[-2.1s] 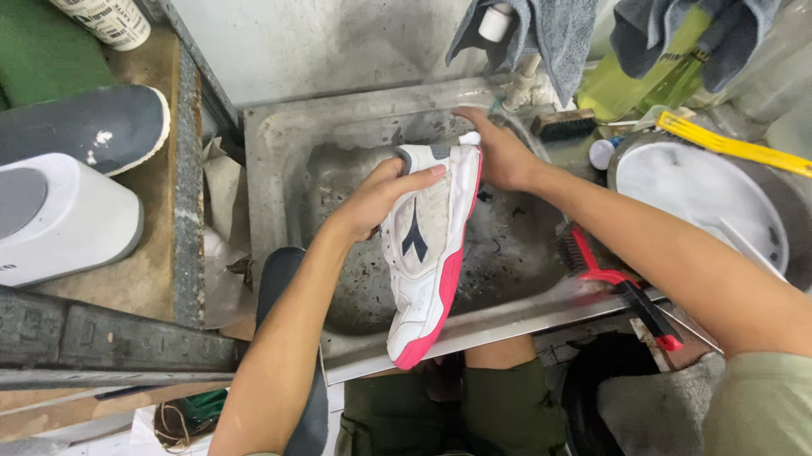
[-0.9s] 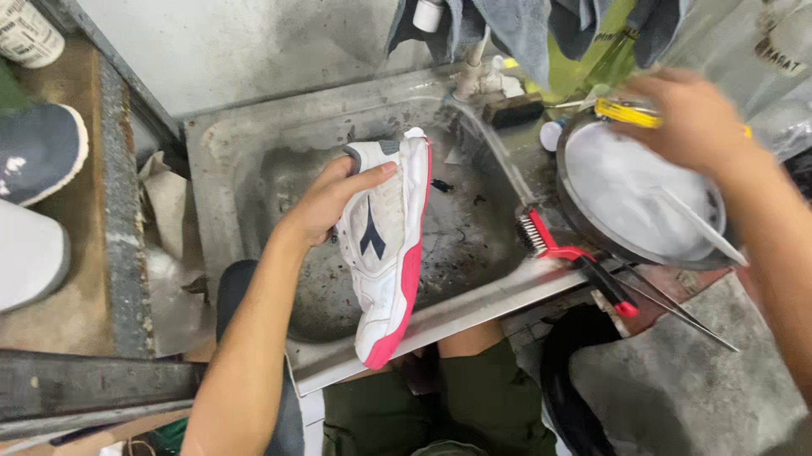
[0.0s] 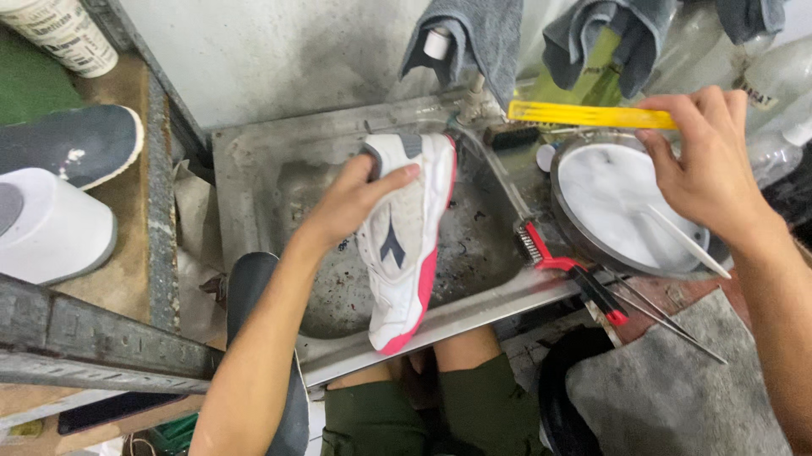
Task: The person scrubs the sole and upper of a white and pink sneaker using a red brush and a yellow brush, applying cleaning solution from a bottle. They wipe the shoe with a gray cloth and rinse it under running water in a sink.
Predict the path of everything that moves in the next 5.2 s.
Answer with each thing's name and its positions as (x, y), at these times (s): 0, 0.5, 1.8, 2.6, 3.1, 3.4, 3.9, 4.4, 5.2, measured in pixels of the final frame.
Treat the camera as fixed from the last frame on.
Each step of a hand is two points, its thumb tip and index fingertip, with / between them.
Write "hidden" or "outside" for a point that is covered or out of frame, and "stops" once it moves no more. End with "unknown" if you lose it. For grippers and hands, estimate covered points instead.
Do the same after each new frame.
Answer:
white and pink sneaker: (406, 234) (415, 233) (418, 230) (422, 237) (420, 236) (414, 236) (413, 231) (412, 235) (425, 238)
yellow brush: (622, 118) (533, 122) (518, 115) (530, 86) (532, 65) (509, 109) (496, 162) (480, 200) (530, 76)
left hand: (414, 176)/(417, 176) (427, 175)/(418, 188) (429, 177)/(420, 192) (434, 186)/(397, 201) (435, 186)/(401, 204) (427, 181)/(415, 196) (421, 177)/(428, 182) (417, 175)/(426, 174) (444, 187)/(417, 205)
right hand: (639, 140)/(642, 110) (505, 170)/(566, 131) (486, 178)/(534, 147) (482, 152)/(545, 122) (494, 131)/(539, 95) (486, 149)/(518, 126) (478, 194)/(509, 174) (470, 222)/(492, 210) (491, 130)/(535, 101)

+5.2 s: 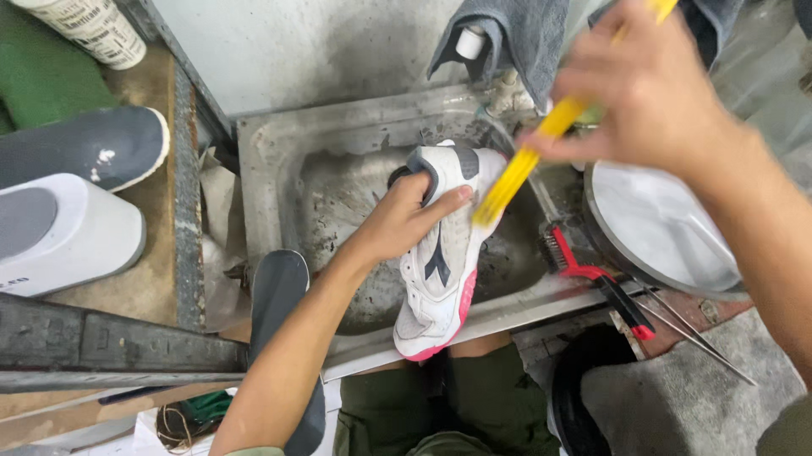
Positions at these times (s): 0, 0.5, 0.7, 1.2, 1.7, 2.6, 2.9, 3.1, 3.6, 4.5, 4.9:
white and pink sneaker: (444, 250) (453, 255) (456, 256) (460, 257) (431, 216) (415, 234) (417, 228) (419, 229) (421, 227) (427, 237) (430, 238)
yellow brush: (568, 110) (555, 122) (570, 86) (588, 72) (559, 113) (493, 152) (488, 160) (522, 109) (528, 112) (533, 115) (542, 101)
left hand: (466, 198)/(437, 214) (479, 214)/(427, 224) (483, 221)/(434, 233) (484, 222)/(438, 234) (448, 201)/(428, 215) (423, 169)/(404, 206) (416, 164)/(397, 202) (416, 170)/(414, 211) (417, 167)/(420, 201) (446, 183)/(425, 227) (451, 188)/(424, 230)
right hand: (520, 140)/(571, 111) (528, 96)/(567, 112) (549, 59)/(584, 77) (555, 64)/(582, 81) (526, 93)/(560, 120) (469, 134)/(482, 159) (467, 142)/(486, 160) (482, 123)/(507, 138) (482, 130)/(509, 140) (510, 96)/(525, 124) (509, 101)/(515, 128)

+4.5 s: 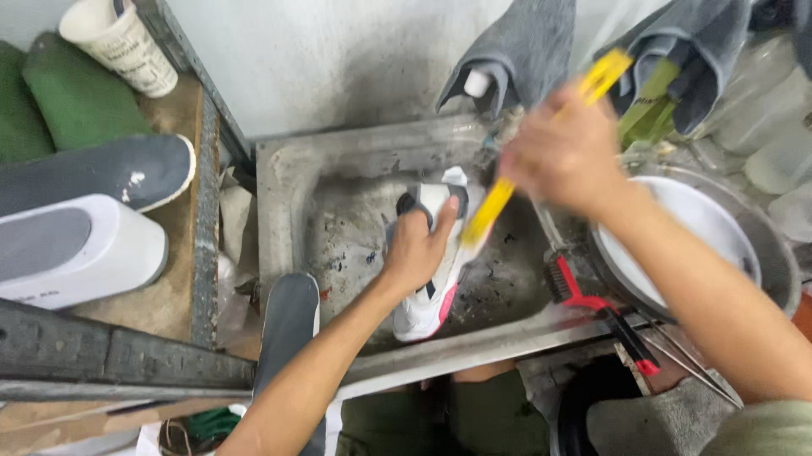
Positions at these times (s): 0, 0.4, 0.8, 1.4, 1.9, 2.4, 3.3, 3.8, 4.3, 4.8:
white and pink sneaker: (435, 261) (438, 263) (442, 261) (441, 257) (434, 252) (421, 240) (427, 243) (429, 247) (442, 254) (449, 252)
yellow brush: (539, 149) (548, 137) (564, 137) (538, 169) (510, 192) (494, 194) (539, 147) (558, 122) (556, 132) (771, 179)
left hand: (455, 210)/(434, 252) (460, 215)/(432, 255) (467, 217)/(443, 259) (451, 208)/(429, 247) (433, 196)/(413, 237) (394, 175)/(406, 203) (397, 173)/(385, 220) (410, 182)/(397, 230) (439, 201)/(425, 241) (439, 200)/(421, 242)
right hand: (518, 131)/(532, 158) (517, 136)/(523, 161) (548, 121)/(553, 144) (516, 148)/(541, 171) (491, 168)/(506, 188) (485, 170)/(503, 187) (527, 148)/(525, 177) (537, 111)/(541, 141) (535, 127)/(539, 161) (748, 150)/(770, 194)

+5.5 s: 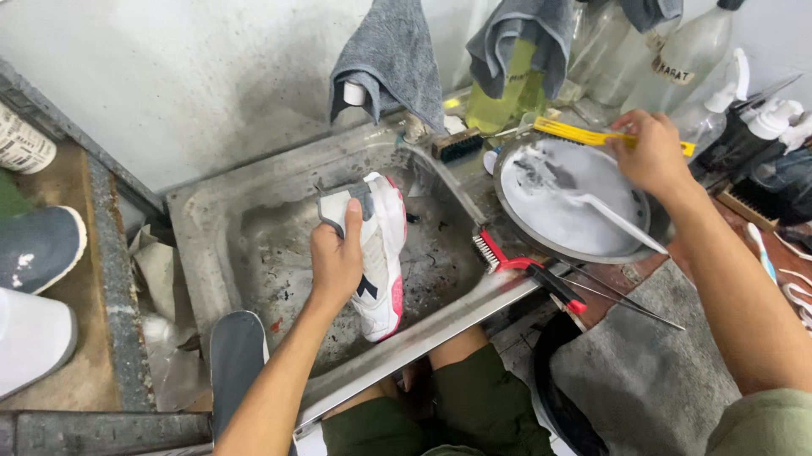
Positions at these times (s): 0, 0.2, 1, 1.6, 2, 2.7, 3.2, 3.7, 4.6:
white and pink sneaker: (376, 256) (374, 257) (375, 257) (373, 255) (375, 257) (374, 258) (376, 255) (377, 255) (345, 236)
yellow brush: (612, 139) (610, 143) (610, 138) (599, 133) (592, 128) (575, 117) (510, 221) (521, 253) (519, 263)
gray cloth: (391, 63) (391, 63) (391, 63) (391, 63) (391, 63) (391, 63) (391, 63) (391, 63) (403, 80)
left hand: (356, 213)/(345, 257) (356, 212)/(342, 256) (356, 212)/(340, 255) (355, 211)/(340, 254) (357, 212)/(342, 254) (357, 213)/(342, 253) (357, 215)/(357, 260) (356, 214)/(357, 261) (324, 205)/(321, 249)
right hand: (611, 148)/(615, 136) (609, 152)/(613, 140) (612, 153)/(610, 136) (601, 146)/(597, 132) (597, 144)/(592, 128) (573, 133)/(578, 122) (526, 248)/(517, 239) (531, 280)/(527, 282) (435, 23)/(440, 38)

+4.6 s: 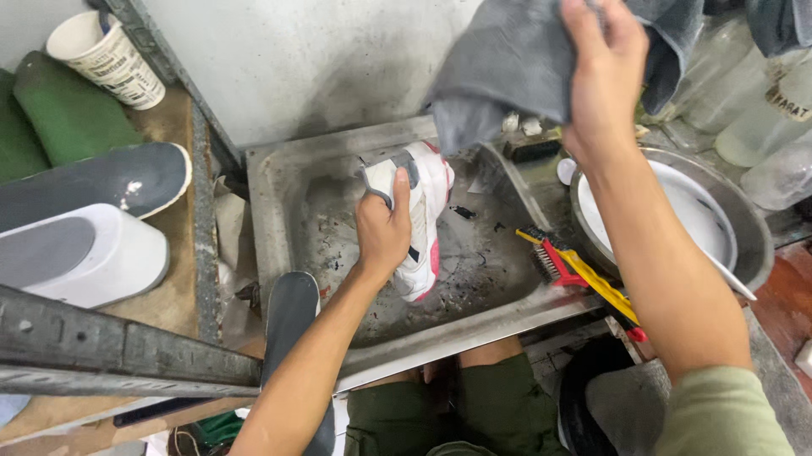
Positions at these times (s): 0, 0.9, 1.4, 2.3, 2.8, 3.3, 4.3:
white and pink sneaker: (416, 218) (401, 219) (379, 201) (362, 194) (391, 217) (394, 214) (380, 169)
gray cloth: (514, 70) (432, 161) (432, 277) (427, 281) (392, 186) (426, 149) (487, 81)
left hand: (403, 184)/(390, 226) (385, 177)/(393, 215) (330, 160)/(364, 183) (316, 155)/(350, 170) (345, 158)/(380, 181) (342, 157)/(354, 197) (357, 149)/(367, 153)
right hand: (565, 14)/(566, 30) (411, 111)/(424, 105) (420, 255)/(427, 252) (412, 250)/(414, 240) (388, 155)/(395, 148) unknown

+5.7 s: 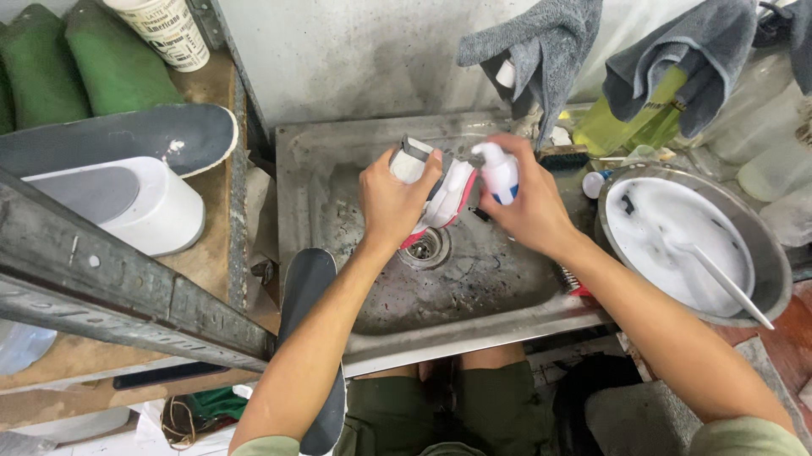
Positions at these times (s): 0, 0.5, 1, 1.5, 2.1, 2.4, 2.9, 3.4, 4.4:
white and pink sneaker: (434, 190) (425, 192) (438, 201) (444, 197) (430, 190) (436, 186) (442, 191) (439, 197) (452, 197)
yellow brush: (607, 278) (607, 278) (607, 278) (607, 278) (607, 278) (599, 278) (590, 279) (674, 226) (652, 144)
red brush with black grip: (577, 288) (577, 288) (577, 288) (597, 297) (587, 201) (558, 253) (470, 249) stops
small white foam pump bottle: (499, 174) (465, 216) (468, 218) (468, 218) (468, 218) (468, 218) (468, 218) (468, 218) hidden
left hand: (438, 161)/(420, 180) (432, 151)/(415, 177) (440, 159)/(427, 182) (443, 161)/(428, 185) (432, 155)/(423, 169) (439, 157)/(424, 173) (442, 159)/(422, 179) (441, 165)/(430, 181) (464, 178)/(439, 190)
right hand: (481, 197)/(490, 143) (460, 226)/(463, 177) (594, 318)/(621, 306) (599, 313)/(604, 304) (600, 220)/(594, 202) (549, 271)/(548, 251) (572, 284)/(575, 278) (659, 251)/(661, 229) (601, 179)/(598, 157)

